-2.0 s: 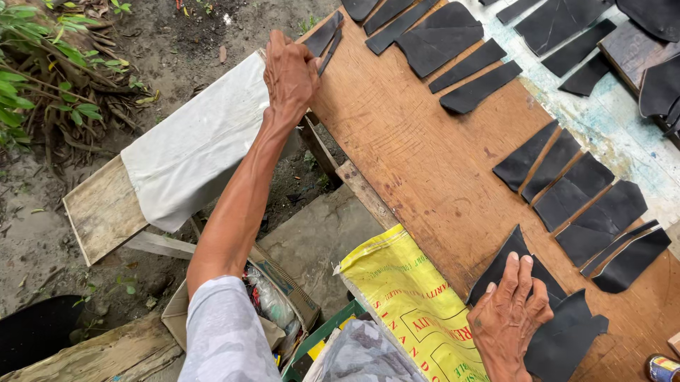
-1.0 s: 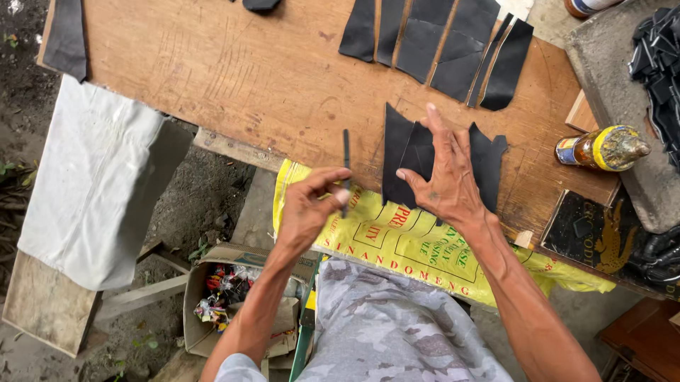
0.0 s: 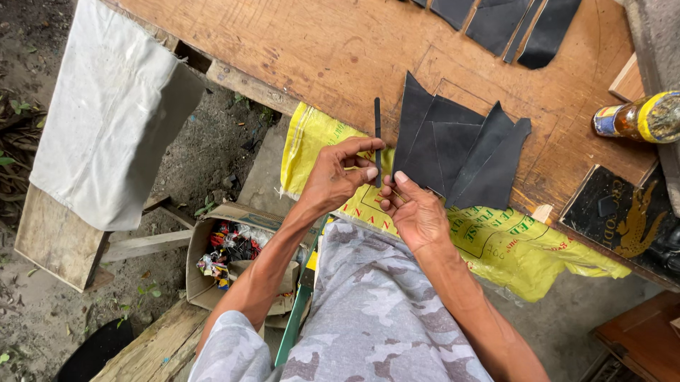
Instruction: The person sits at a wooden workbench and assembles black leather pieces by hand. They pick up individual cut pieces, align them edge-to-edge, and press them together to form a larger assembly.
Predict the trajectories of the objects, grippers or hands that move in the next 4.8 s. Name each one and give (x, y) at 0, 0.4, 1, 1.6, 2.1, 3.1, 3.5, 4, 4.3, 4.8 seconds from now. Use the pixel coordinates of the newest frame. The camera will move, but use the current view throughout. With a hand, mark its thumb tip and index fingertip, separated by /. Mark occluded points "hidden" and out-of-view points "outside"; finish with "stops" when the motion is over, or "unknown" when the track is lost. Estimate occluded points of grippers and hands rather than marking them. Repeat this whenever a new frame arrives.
right hand: (402, 176)/(397, 176) (395, 188)/(393, 188) (397, 188)/(396, 189) (395, 188)/(391, 190) (394, 189)/(391, 191) (395, 189)/(392, 192) (395, 187)/(394, 189) (391, 187)/(391, 185) (397, 186)/(398, 179) (394, 186)/(399, 179)

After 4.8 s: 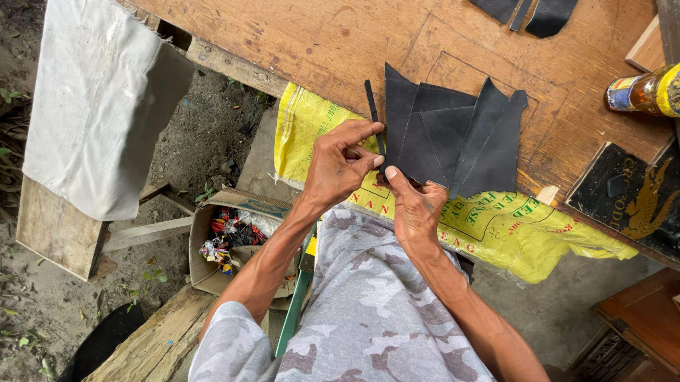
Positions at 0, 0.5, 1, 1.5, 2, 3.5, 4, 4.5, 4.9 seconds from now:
thin black leather strip: (376, 121) (377, 122) (384, 113) (393, 103) (389, 106) (389, 106) (393, 105) stops
black leather patchwork panel: (452, 136) (451, 135) (441, 125) (452, 132) (450, 134) stops
left hand: (378, 160)/(380, 126) (379, 159)/(384, 126) (376, 148)/(389, 108) (381, 146)/(397, 92) (383, 129)/(395, 96) (383, 120)/(395, 95) (383, 122)/(398, 92) (386, 111)/(398, 84) (386, 112)/(398, 79)
right hand: (392, 172)/(398, 164) (392, 172)/(398, 163) (421, 130)/(458, 79) (418, 109)/(422, 80) (417, 117)/(434, 81) (409, 120)/(429, 82) (410, 121)/(412, 77) (410, 120)/(417, 83) (411, 117)/(410, 78)

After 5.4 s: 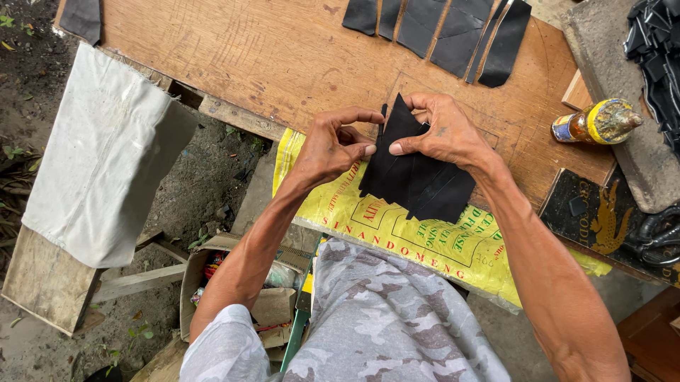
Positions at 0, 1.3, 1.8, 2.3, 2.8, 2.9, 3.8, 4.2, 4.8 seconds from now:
thin black leather strip: (378, 140) (375, 136) (373, 147) (374, 150) (371, 154) (371, 154) (369, 158) stops
left hand: (369, 152)/(378, 122) (370, 143)/(373, 116) (366, 144)/(371, 123) (369, 140)/(376, 117) (372, 140)/(375, 119) (371, 141)/(375, 119) (374, 140)/(375, 123) (370, 140)/(372, 120) (367, 130)/(356, 110)
right hand: (390, 153)/(388, 121) (388, 143)/(394, 110) (387, 147)/(393, 111) (389, 139)/(394, 107) (386, 140)/(394, 109) (386, 139)/(394, 108) (386, 141)/(394, 115) (386, 139)/(393, 112) (386, 142)/(391, 117)

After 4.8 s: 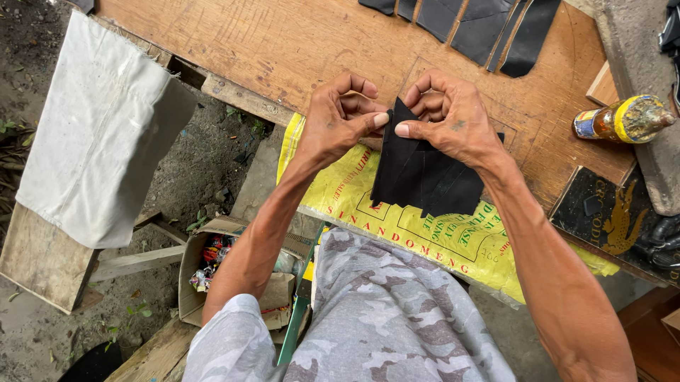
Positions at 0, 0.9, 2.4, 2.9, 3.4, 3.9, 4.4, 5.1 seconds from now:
thin black leather strip: (382, 152) (383, 157) (388, 108) hidden hidden hidden hidden hidden
tapered black leather piece: (83, 4) (83, 4) (83, 4) outside (135, 2) (357, 103) (362, 137) (377, 129)
black leather patchwork panel: (432, 162) (432, 164) (448, 86) (450, 120) (450, 120) (450, 120) (448, 157) (450, 152)
left hand: (381, 117)/(370, 94) (386, 122)/(373, 106) (371, 141)/(384, 64) (258, 22)/outside outside (356, 176)/(353, 146) (367, 196)/(365, 162) (367, 194)/(366, 158)
right hand: (401, 130)/(408, 104) (400, 125)/(413, 94) (391, 142)/(404, 85) (422, 221)/(437, 174) (442, 118)/(462, 81) (420, 228)/(413, 220) (396, 195)/(393, 196) (397, 201)/(390, 205)

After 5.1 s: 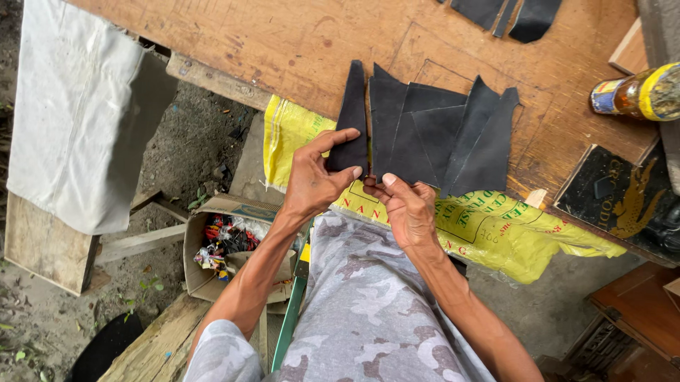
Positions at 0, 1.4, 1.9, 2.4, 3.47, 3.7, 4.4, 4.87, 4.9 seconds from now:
tapered black leather piece: (351, 123) (355, 123) (354, 123) (355, 121) (375, 117) (379, 120) stops
left hand: (358, 172)/(357, 134) (361, 171)/(359, 135) (363, 163)/(358, 133) (372, 165)/(359, 133) (365, 161)/(367, 102) (364, 145)/(374, 97) (373, 153)/(374, 99) (370, 147)/(373, 91) (371, 148)/(375, 91)
right hand: (390, 179)/(382, 182) (385, 177)/(380, 179) (380, 176)/(380, 175) (381, 175)/(382, 169) (397, 125)/(433, 107) (400, 127)/(403, 88) (401, 126)/(404, 91) (400, 123)/(418, 87) (400, 123)/(409, 85)

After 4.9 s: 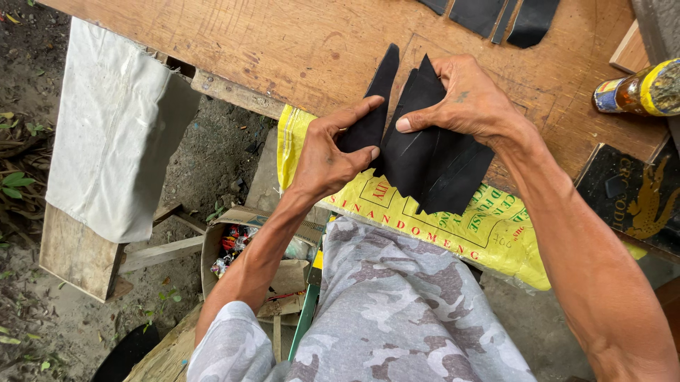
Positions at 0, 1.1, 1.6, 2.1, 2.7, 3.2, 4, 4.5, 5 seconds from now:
tapered black leather piece: (372, 112) (378, 111) (376, 114) (383, 117) (383, 117) (392, 114) (403, 96) (400, 94) (405, 98)
black leather patchwork panel: (438, 144) (444, 139) (441, 144) (445, 147) (448, 153) (451, 148) (472, 147) stops
left hand: (376, 153)/(378, 99) (383, 144)/(381, 100) (384, 142)/(379, 103) (388, 146)/(388, 98) (388, 138)/(389, 94) (391, 140)/(407, 98) (410, 117)/(420, 75) (408, 114)/(417, 73) (409, 117)/(427, 68)
right hand: (403, 128)/(410, 94) (406, 126)/(405, 85) (403, 133)/(397, 86) (405, 138)/(403, 95) (407, 138)/(406, 89) (414, 137)/(412, 91) (426, 119)/(439, 63) (425, 116)/(440, 59) (424, 121)/(432, 63)

